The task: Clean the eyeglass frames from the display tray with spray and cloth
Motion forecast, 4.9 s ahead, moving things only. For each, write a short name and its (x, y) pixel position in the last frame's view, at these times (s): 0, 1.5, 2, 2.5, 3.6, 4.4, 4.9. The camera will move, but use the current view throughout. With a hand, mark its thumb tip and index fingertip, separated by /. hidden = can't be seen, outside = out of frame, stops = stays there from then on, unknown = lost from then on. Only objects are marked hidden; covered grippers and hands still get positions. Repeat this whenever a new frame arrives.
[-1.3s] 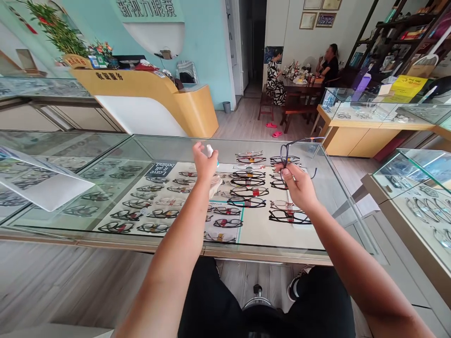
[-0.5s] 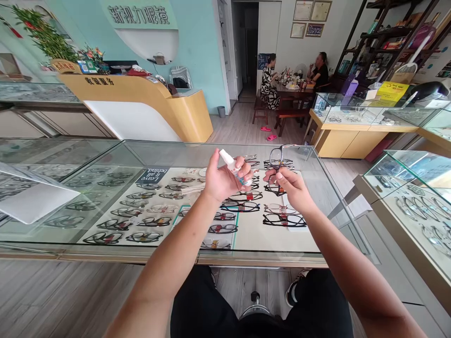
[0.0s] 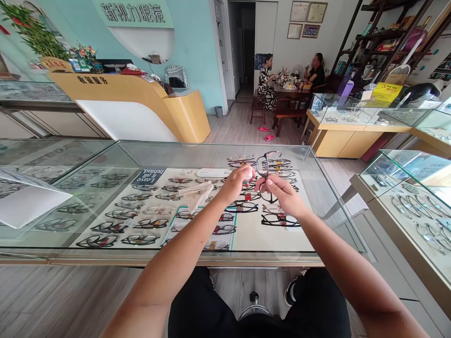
dark-framed eyeglasses: (266, 176) (279, 167) (278, 169) (278, 170) hidden (273, 174) (262, 180)
small white spray bottle: (252, 174) (207, 156) (202, 163) (202, 167) hidden (202, 163) (202, 163)
cream cleaning cloth: (200, 194) (200, 194) (200, 194) (200, 194) (209, 167) (248, 179) (257, 171)
left hand: (251, 168)/(253, 178) (214, 160)/(212, 156) (209, 167)/(206, 165) (208, 189)/(207, 183) (208, 152)/(206, 157) (249, 161)/(240, 168) (255, 165)/(246, 170)
right hand: (265, 179)/(257, 190) (281, 167)/(268, 174) (280, 170)/(267, 177) (279, 171)/(268, 177) unknown

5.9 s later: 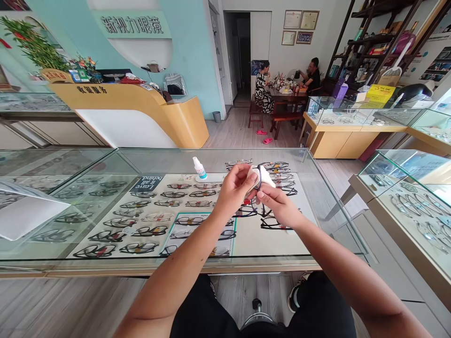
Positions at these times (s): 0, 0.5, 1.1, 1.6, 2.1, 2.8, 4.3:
cream cleaning cloth: (262, 178) (263, 180) (261, 180) (258, 183) (258, 186) (262, 178) (251, 182)
left hand: (259, 173)/(250, 171) (260, 177)/(256, 182) (265, 189)/(257, 186) (265, 183)/(255, 187) (255, 172)/(250, 187) (257, 186)/(261, 182) (249, 168)/(251, 174)
right hand: (257, 192)/(251, 203) (260, 190)/(253, 204) (260, 190)/(252, 205) (259, 194)/(252, 208) (256, 196)/(250, 210) (264, 188)/(258, 204) (264, 171)/(270, 183)

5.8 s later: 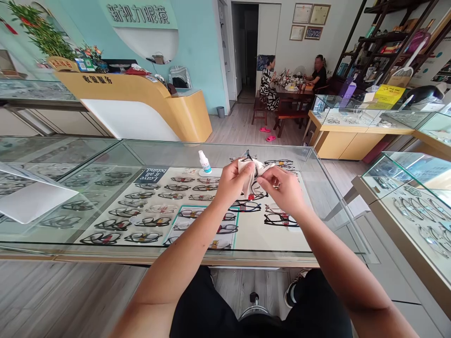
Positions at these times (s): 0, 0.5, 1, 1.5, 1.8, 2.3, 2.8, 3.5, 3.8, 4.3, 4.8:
dark-framed eyeglasses: (254, 175) (256, 176) (257, 180) (260, 181) (259, 179) (256, 184) (260, 179) (256, 182) (270, 168) (273, 165) (268, 167)
cream cleaning cloth: (249, 174) (255, 173) (256, 175) (256, 174) (257, 171) (254, 177) (257, 171) (255, 176) (251, 171) (262, 192) (259, 192)
left hand: (254, 162)/(252, 170) (256, 164)/(252, 173) (262, 171)/(254, 175) (252, 170)/(254, 174) (260, 179)/(260, 172) (257, 164)/(251, 176) (255, 168)/(254, 170) (251, 161)/(247, 177) (241, 155)/(244, 165) (262, 173)/(257, 188) (266, 172)/(260, 188)
right hand: (258, 176)/(268, 187) (258, 178)/(256, 185) (258, 184)/(251, 192) (263, 178)/(259, 187) (262, 179)/(256, 187) (256, 184)/(250, 193) (263, 176)/(259, 184) (257, 181)/(252, 192) (274, 168)/(269, 175) (277, 162)/(270, 165) (271, 169)/(267, 179)

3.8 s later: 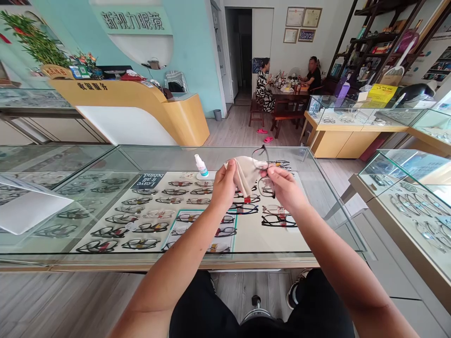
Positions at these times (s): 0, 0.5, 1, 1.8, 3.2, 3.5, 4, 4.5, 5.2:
dark-framed eyeglasses: (264, 170) (267, 167) (262, 169) (260, 171) (259, 166) (254, 165) (265, 168) stops
cream cleaning cloth: (246, 174) (258, 194) (254, 194) (255, 194) (252, 188) (248, 188) (255, 192) (260, 193) (260, 186)
left hand: (235, 158)/(240, 167) (256, 175)/(253, 190) (260, 173)/(256, 190) (263, 178)/(255, 190) (262, 176)/(261, 177) (254, 171)/(254, 175) (264, 179)/(268, 178) (266, 179)/(263, 179) (267, 186)/(265, 181)
right hand: (268, 170)/(264, 176) (271, 164)/(264, 167) (265, 170)/(262, 180) (261, 175)/(254, 180) (260, 173)/(253, 170) (255, 181)/(249, 175) (268, 166)/(262, 174) stops

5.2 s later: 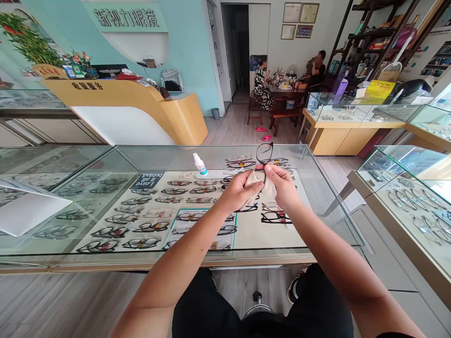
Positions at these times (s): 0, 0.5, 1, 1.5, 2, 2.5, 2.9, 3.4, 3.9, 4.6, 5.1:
dark-framed eyeglasses: (263, 164) (262, 167) (260, 167) (263, 164) (262, 165) (280, 155) (272, 161) (269, 177) (272, 164) (282, 103) (273, 102)
cream cleaning cloth: (259, 183) (259, 192) (257, 193) (259, 184) (252, 188) (216, 167) (208, 193) (195, 189) stops
left hand: (266, 183)/(264, 178) (256, 171)/(262, 176) (258, 173)/(260, 174) (266, 181)/(268, 172) (254, 168)/(254, 181) (209, 145)/(213, 157) (215, 181)/(212, 183) (262, 184)/(252, 151) (265, 169)/(253, 141) (272, 120)/(241, 85) (270, 123)/(236, 78)
right hand: (265, 166)/(259, 173) (262, 169)/(256, 177) (260, 172)/(256, 182) (267, 165)/(259, 173) (264, 167)/(259, 174) (281, 154)/(276, 160) (277, 158)/(272, 167) (270, 173)/(272, 185) (291, 144)/(280, 164) (294, 126)/(311, 88) (292, 120)/(304, 89)

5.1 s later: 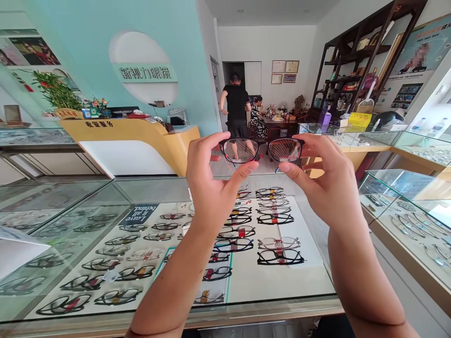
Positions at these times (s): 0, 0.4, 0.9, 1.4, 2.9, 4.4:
dark-framed eyeglasses: (262, 150) (266, 148) (263, 146) (262, 146) (265, 149) (250, 148)
left hand: (260, 167)/(230, 133) (256, 164)/(227, 134) (251, 157)/(230, 136) (254, 158)/(228, 134) (257, 160)/(230, 136) (248, 154)/(223, 133)
right hand: (280, 165)/(289, 138) (281, 164)/(295, 138) (282, 159)/(291, 139) (281, 158)/(289, 136) (277, 160)/(289, 139) (275, 162)/(279, 137)

